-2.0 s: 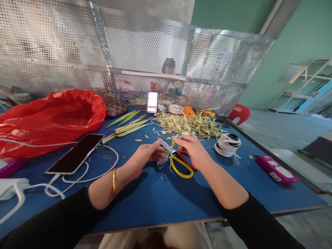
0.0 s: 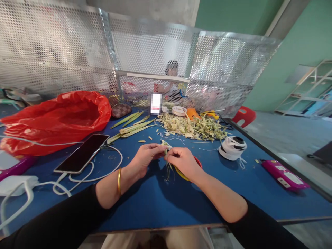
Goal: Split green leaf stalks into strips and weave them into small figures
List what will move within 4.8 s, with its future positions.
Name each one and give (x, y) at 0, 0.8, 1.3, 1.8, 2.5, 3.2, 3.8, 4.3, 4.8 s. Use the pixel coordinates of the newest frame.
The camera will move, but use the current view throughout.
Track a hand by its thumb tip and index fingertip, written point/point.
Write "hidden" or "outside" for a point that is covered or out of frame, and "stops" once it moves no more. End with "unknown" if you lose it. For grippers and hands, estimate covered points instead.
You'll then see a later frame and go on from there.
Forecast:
wide green leaf husk: (124, 120) (124, 120) (124, 120) (124, 120) (128, 118) (154, 116) (159, 132) (157, 136) (157, 137)
left hand: (168, 146)/(167, 150) (166, 150)/(165, 149) (165, 150)/(165, 152) (164, 150)/(162, 159) (126, 123)/(122, 119) (137, 118)/(140, 119) (159, 133)/(160, 135) (156, 133)/(158, 138) (159, 138)/(160, 143)
right hand: (165, 157)/(169, 162) (186, 138)/(184, 136) (188, 136)/(185, 135) (183, 142)/(185, 147) (180, 148)/(180, 151) (183, 135)/(184, 126) (158, 139)/(159, 147) (159, 142)/(160, 151) (160, 142)/(160, 151)

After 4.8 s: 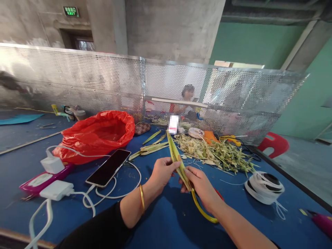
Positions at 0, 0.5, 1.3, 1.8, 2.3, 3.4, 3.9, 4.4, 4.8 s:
wide green leaf husk: (177, 160) (179, 160) (174, 160) (174, 159) (176, 155) (175, 154) (184, 153) (177, 156) (177, 159)
brown checkered pouch: (142, 128) (142, 128) (142, 128) (142, 128) (146, 124) (133, 106) (129, 134) stops
left hand: (181, 162)/(181, 167) (108, 146)/(111, 144) (102, 145)/(103, 148) (130, 147)/(131, 143) (150, 132)/(146, 118) (137, 114)/(122, 104) (149, 125)/(145, 121) (186, 165)/(182, 166) (184, 166)/(182, 166)
right hand: (182, 168)/(181, 176) (180, 170)/(183, 179) (178, 173)/(181, 181) (179, 173)/(182, 180) (182, 170)/(185, 176) (182, 170)/(186, 175) (187, 164)/(188, 170) (183, 169)/(188, 180) (178, 174)/(184, 176)

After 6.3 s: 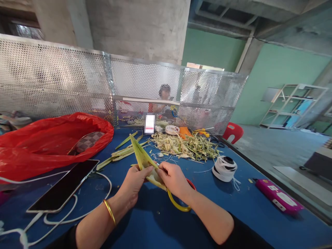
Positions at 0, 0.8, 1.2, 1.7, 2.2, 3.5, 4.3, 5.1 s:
scissors with yellow and red handles: (176, 200) (176, 200) (176, 200) (176, 200) (176, 200) (176, 200) (172, 187) (184, 165)
wide green leaf husk: (145, 161) (145, 160) (147, 160) (150, 163) (157, 167) (155, 170) (152, 158) (149, 144)
left hand: (156, 168)/(157, 166) (159, 169)/(161, 171) (162, 175)/(161, 176) (164, 180)/(163, 180) (153, 164)/(153, 160) unknown
right hand: (158, 170)/(161, 177) (163, 168)/(163, 173) (165, 165)/(162, 170) (162, 166)/(163, 174) (169, 164)/(167, 166) (164, 164)/(166, 163) (184, 195)/(174, 178) (172, 166)/(174, 154)

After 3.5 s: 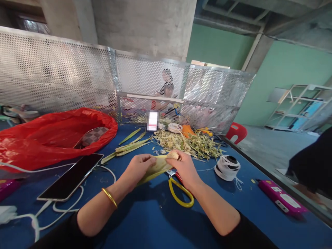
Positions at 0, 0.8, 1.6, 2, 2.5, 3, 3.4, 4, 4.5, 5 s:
scissors with yellow and red handles: (177, 187) (174, 182) (188, 161) (191, 161) (183, 168) (184, 169) (183, 170) (184, 172) (184, 170) (188, 164)
wide green leaf husk: (158, 165) (155, 154) (152, 140) (155, 137) (161, 144) (163, 146) (162, 147) stops
right hand: (166, 160)/(169, 160) (185, 191)/(176, 175) (175, 163)/(177, 151) (177, 163)/(181, 154) (175, 168)/(177, 161) (174, 168)/(176, 165) (174, 166)/(175, 166) (174, 167)/(175, 166) (174, 169)/(176, 169) (181, 160)/(184, 158)

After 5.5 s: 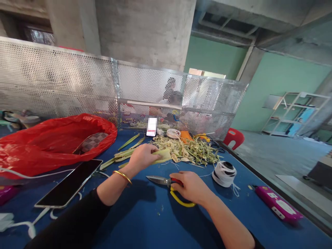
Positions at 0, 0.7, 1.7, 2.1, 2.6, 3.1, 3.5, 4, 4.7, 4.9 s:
scissors with yellow and red handles: (173, 187) (168, 196) stops
wide green leaf husk: (161, 156) (153, 177) (155, 154) (154, 154) (153, 154) (155, 155) (155, 153) (156, 154) (157, 159) (156, 162)
left hand: (160, 156)/(158, 157) (152, 170)/(152, 170) (161, 164)/(163, 164) (159, 165)/(160, 165) (160, 169)/(162, 168) (157, 172)/(157, 175) (157, 172)/(157, 175) (156, 170)/(155, 174) (160, 173)/(160, 176) (159, 167)/(160, 168)
right hand: (174, 186)/(170, 181) (160, 172)/(159, 173) (164, 160)/(166, 171) (162, 164)/(165, 169) (162, 166)/(163, 170) (164, 171)/(164, 173) (164, 169)/(164, 172) (166, 170)/(163, 174) (165, 169)/(163, 169) (165, 169)/(163, 170)

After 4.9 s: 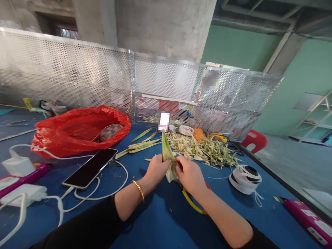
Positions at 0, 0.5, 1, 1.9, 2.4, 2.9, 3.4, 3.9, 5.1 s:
wide green leaf husk: (169, 156) (167, 158) (165, 153) (169, 165) (168, 162) (160, 162) (155, 156) (166, 161) (166, 161)
narrow green leaf strip: hidden hidden hidden hidden (177, 161) (188, 179) (192, 165) (181, 169) (176, 175)
left hand: (171, 162)/(173, 163) (171, 162)/(171, 164) (167, 159)/(167, 161) (173, 162)/(174, 165) (170, 160)/(169, 164) (165, 156)/(164, 159) (160, 153)/(159, 155) (165, 151)/(165, 153) (176, 158)/(172, 169)
right hand: (178, 164)/(175, 165) (179, 164)/(179, 170) (182, 162)/(183, 169) (179, 164)/(181, 171) (180, 164)/(181, 173) (180, 165)/(180, 173) (187, 158)/(182, 164) (178, 161)/(181, 166) (180, 161)/(177, 164)

